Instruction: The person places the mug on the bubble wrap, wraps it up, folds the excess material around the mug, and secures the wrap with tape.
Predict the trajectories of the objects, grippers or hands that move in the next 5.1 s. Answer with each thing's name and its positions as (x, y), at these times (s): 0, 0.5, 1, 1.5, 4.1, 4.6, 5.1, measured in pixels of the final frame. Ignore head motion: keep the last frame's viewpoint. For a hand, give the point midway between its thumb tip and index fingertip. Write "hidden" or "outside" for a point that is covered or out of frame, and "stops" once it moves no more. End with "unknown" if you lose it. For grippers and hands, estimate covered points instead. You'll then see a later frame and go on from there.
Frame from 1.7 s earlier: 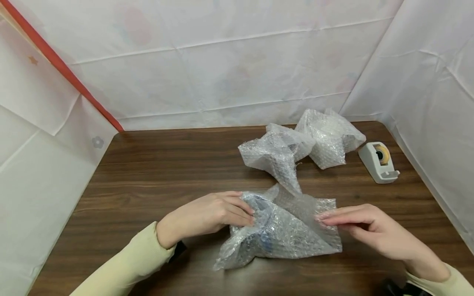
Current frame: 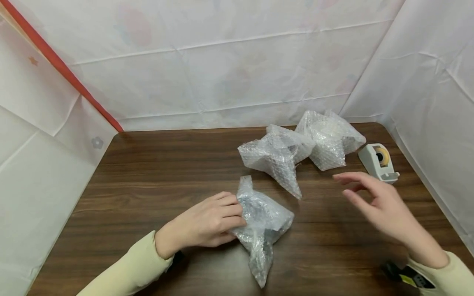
bubble-wrapped blue mug: (258, 222) (248, 206) (253, 201) stops
left hand: (233, 231) (236, 221) (244, 214) stops
right hand: (335, 185) (397, 167) (383, 166) (387, 168) (390, 198) (363, 197) (311, 203)

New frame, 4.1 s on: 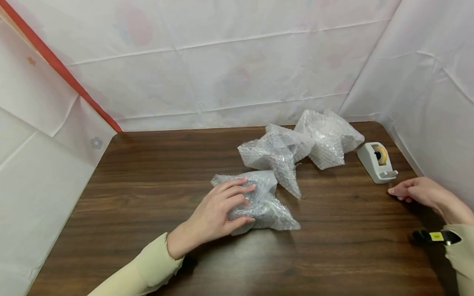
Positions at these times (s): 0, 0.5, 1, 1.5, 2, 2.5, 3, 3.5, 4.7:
strip of clear tape: hidden hidden (311, 207) (262, 213) (252, 223) (255, 220) hidden hidden (257, 209)
left hand: (244, 216) (245, 215) (244, 215) (245, 204) stops
right hand: (388, 196) (362, 196) (311, 202) (258, 207) (251, 226) (249, 217) (247, 220) (243, 221) (247, 208)

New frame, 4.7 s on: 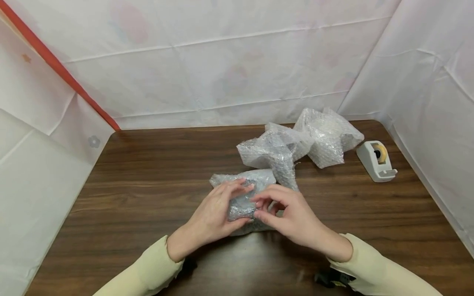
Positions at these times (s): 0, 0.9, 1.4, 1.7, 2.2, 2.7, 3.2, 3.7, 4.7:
strip of clear tape: (256, 209) (253, 199) (254, 209) (256, 210) hidden hidden hidden hidden hidden
right hand: (246, 208) (246, 200) (244, 212) (244, 211) (245, 214) (254, 215) (253, 216) (246, 211) (243, 211)

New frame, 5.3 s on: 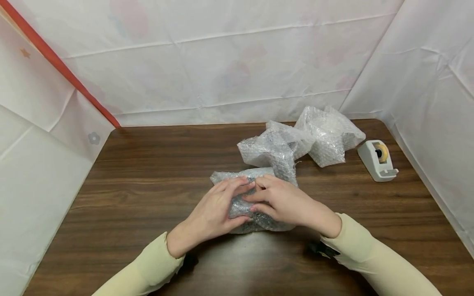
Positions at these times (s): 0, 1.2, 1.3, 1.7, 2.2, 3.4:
bubble-wrapped blue mug: (244, 203) (248, 206) (242, 205) (208, 185) (206, 158) (210, 146)
bubble-wrapped bundle with pointed corners: (275, 150) (275, 150) (275, 150) (275, 150) (275, 150) (270, 139)
left hand: (243, 202) (230, 211) (222, 210) (192, 192) (193, 163) (194, 149)
right hand: (240, 208) (307, 196) (312, 196) (316, 196) (302, 190) (270, 175)

